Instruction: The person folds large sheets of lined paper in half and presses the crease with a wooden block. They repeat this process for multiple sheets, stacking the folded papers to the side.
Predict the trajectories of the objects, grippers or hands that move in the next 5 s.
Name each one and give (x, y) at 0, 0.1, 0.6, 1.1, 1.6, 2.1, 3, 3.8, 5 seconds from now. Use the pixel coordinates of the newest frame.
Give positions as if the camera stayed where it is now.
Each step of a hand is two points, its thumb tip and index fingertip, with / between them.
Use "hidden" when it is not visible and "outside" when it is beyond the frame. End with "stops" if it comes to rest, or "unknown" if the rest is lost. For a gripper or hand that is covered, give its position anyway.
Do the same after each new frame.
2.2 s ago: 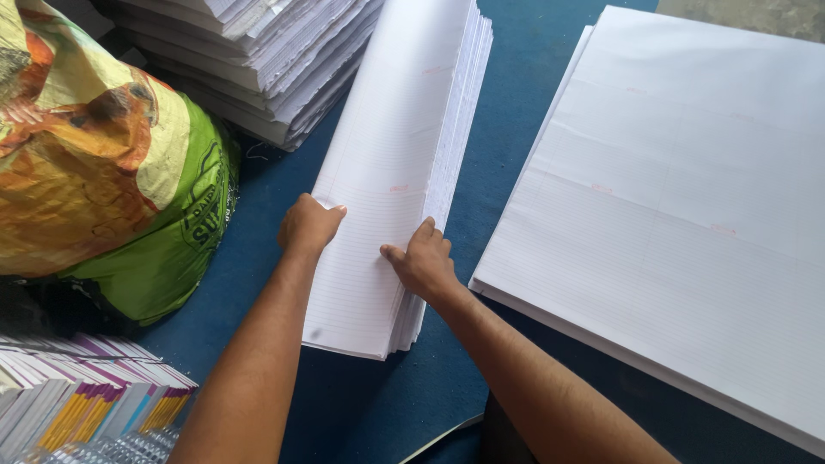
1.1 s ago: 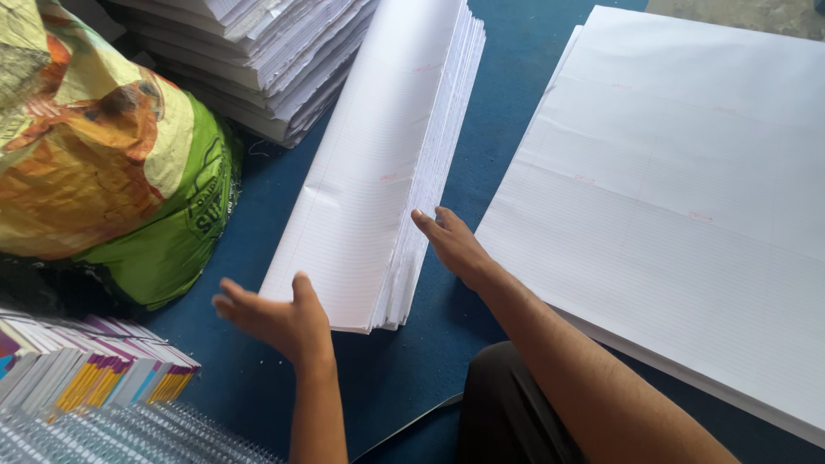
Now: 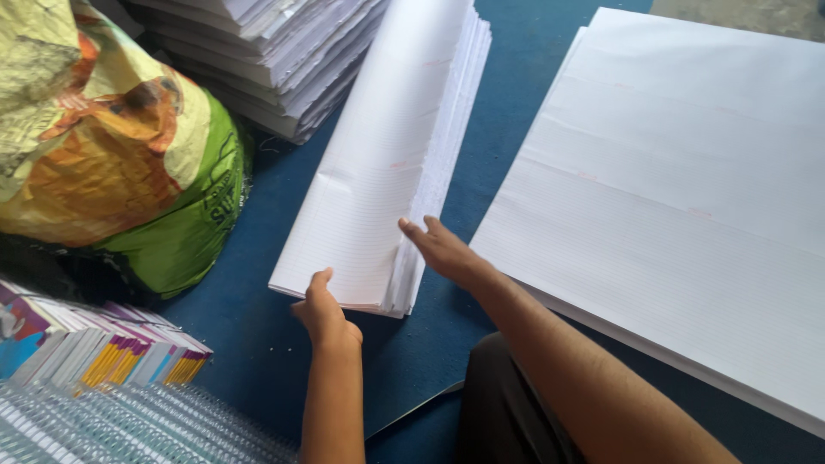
folded bundle of lined paper: (375, 157) (370, 155) (379, 141) (379, 141) (379, 141) (379, 141) (379, 141) hidden hidden
left hand: (329, 268)/(315, 283) (315, 265)/(264, 286) (496, 203)/(452, 179) (662, 290)/(638, 252) (700, 342)/(685, 317) (697, 358)/(684, 324) (805, 404)/(811, 396) outside outside
right hand: (405, 223)/(428, 225) (427, 212)/(441, 217) (540, 220)/(534, 220) (674, 278)/(658, 278) (753, 351)/(755, 340) outside outside outside outside

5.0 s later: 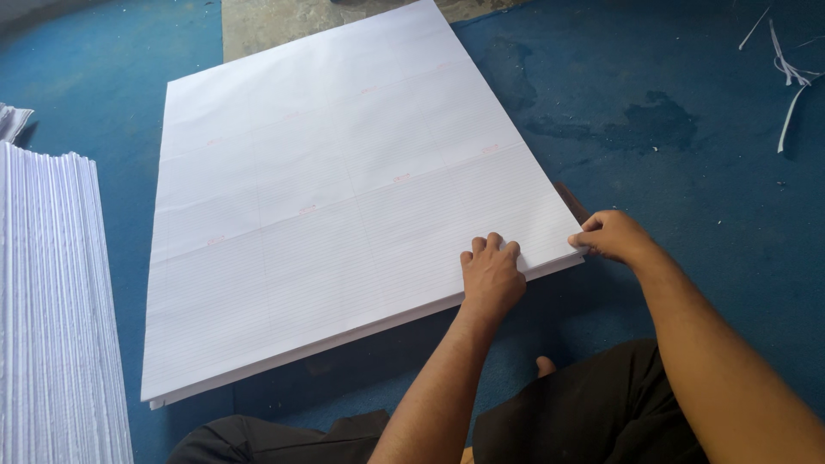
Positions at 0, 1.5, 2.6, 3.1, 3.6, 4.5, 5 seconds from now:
left hand: (508, 275)/(515, 257) (541, 220)/(537, 232) (542, 224)/(537, 235) (546, 222)/(544, 234) (532, 217)/(529, 225) (505, 203)/(504, 193) (492, 188)/(490, 184)
right hand: (568, 239)/(580, 234) (586, 182)/(572, 222) (568, 189)/(564, 203) (568, 187)/(562, 214) (577, 244)/(579, 263) (583, 243)/(587, 258) (577, 239)/(587, 261)

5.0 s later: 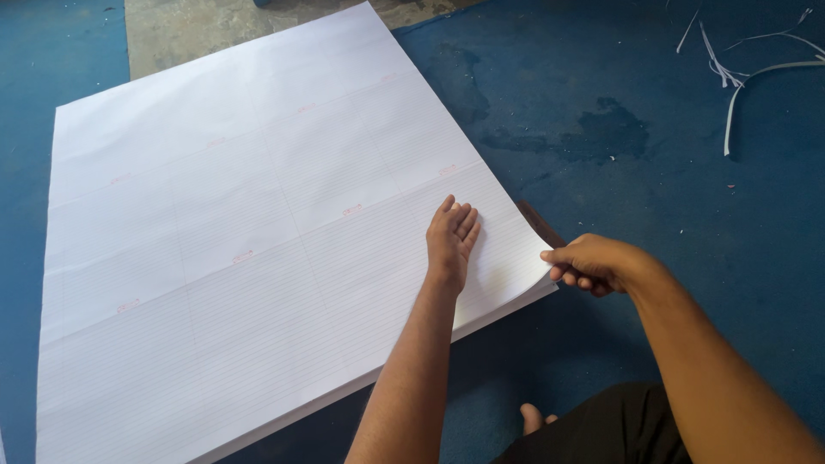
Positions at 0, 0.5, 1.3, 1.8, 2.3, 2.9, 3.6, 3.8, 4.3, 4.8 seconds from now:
left hand: (454, 209)/(450, 202) (429, 192)/(432, 194) (397, 166)/(412, 171) (390, 153)/(409, 159) (442, 152)/(433, 157) (440, 157)/(438, 158) (451, 154)/(441, 157) (454, 155)/(441, 155) (450, 159)/(438, 156) (439, 167)/(442, 156)
right hand: (545, 255)/(558, 277) (489, 279)/(505, 282) (517, 307)/(546, 308) (527, 313)/(558, 310) stops

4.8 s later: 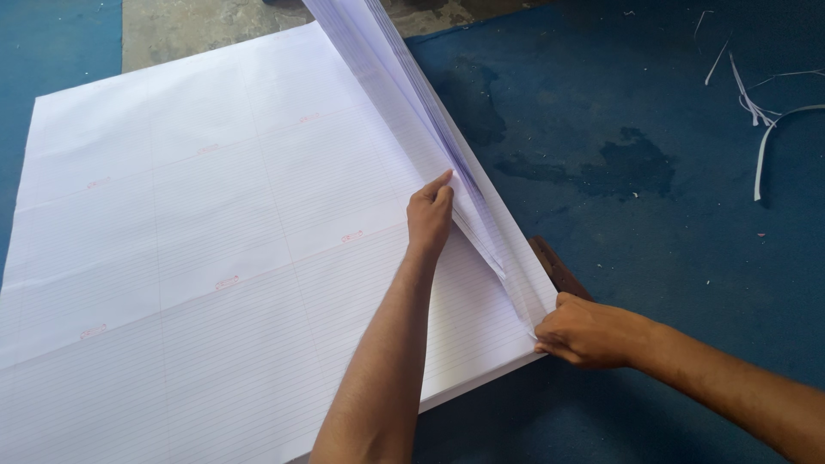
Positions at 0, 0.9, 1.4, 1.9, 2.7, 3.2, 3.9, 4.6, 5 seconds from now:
left hand: (448, 190)/(451, 177) (467, 186)/(448, 174) (458, 195)/(438, 166) (462, 178)/(457, 181) (467, 188)/(452, 178) (458, 195)/(460, 181) (466, 184)/(461, 187) (453, 189)/(454, 193) (442, 184)/(446, 191)
right hand: (537, 358)/(563, 357) (537, 358)/(563, 357) (537, 358)/(565, 357) (535, 357)/(561, 357) (536, 357)/(562, 357) (536, 357)/(562, 357) (535, 357)/(560, 358) (535, 353)/(556, 347) (511, 296)/(546, 304)

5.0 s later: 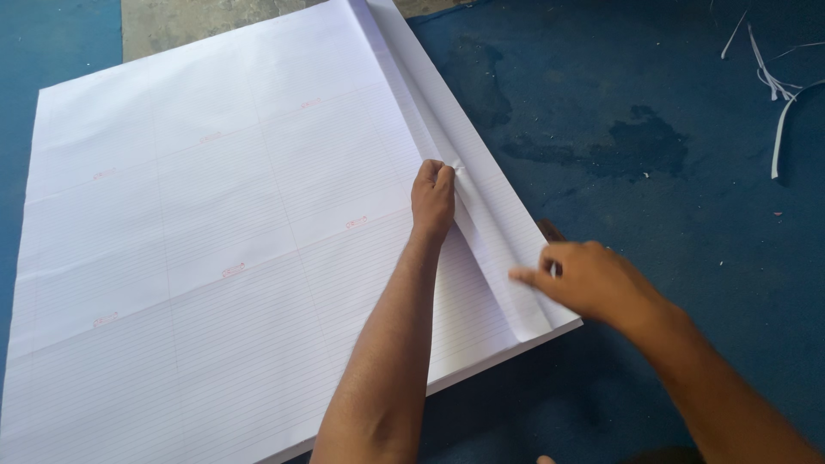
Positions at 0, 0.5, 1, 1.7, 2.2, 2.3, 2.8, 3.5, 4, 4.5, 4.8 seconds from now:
batch of large lined paper sheets: (267, 241) (270, 238) (275, 237) (280, 234) (293, 223) (296, 219) (299, 220) (307, 212) (311, 211) (313, 213) (323, 212)
left hand: (447, 168)/(451, 176) (447, 168)/(428, 137) (445, 179)/(434, 147) (522, 302)/(531, 300) (450, 329)/(479, 324) (440, 338)/(474, 332) (376, 342)/(396, 332) (165, 406)/(182, 398) outside/(78, 457) (66, 417)/(73, 426) (84, 358)/(76, 363)
right hand: (518, 280)/(553, 289) (511, 215)/(511, 224) (541, 262)/(543, 253) (550, 266)/(550, 250) (551, 238)/(547, 231) (552, 234)/(547, 228) (559, 221)/(557, 217) (555, 240)/(562, 230) (558, 239)/(575, 229) (554, 193)/(564, 208) (524, 162)/(543, 170)

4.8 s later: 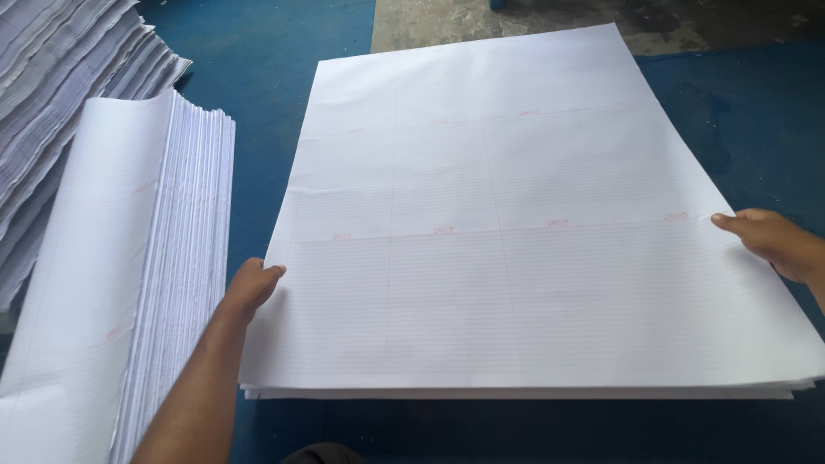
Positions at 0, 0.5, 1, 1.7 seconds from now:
batch of large lined paper sheets: (496, 210) (495, 221) (499, 233) (499, 217)
left hand: (283, 266)/(271, 269) (288, 223)/(281, 228) (298, 167)/(289, 170) (335, 126)/(314, 119)
right hand: (717, 220)/(733, 234) (691, 170)/(718, 174) (671, 145)/(699, 122) (613, 92)/(638, 76)

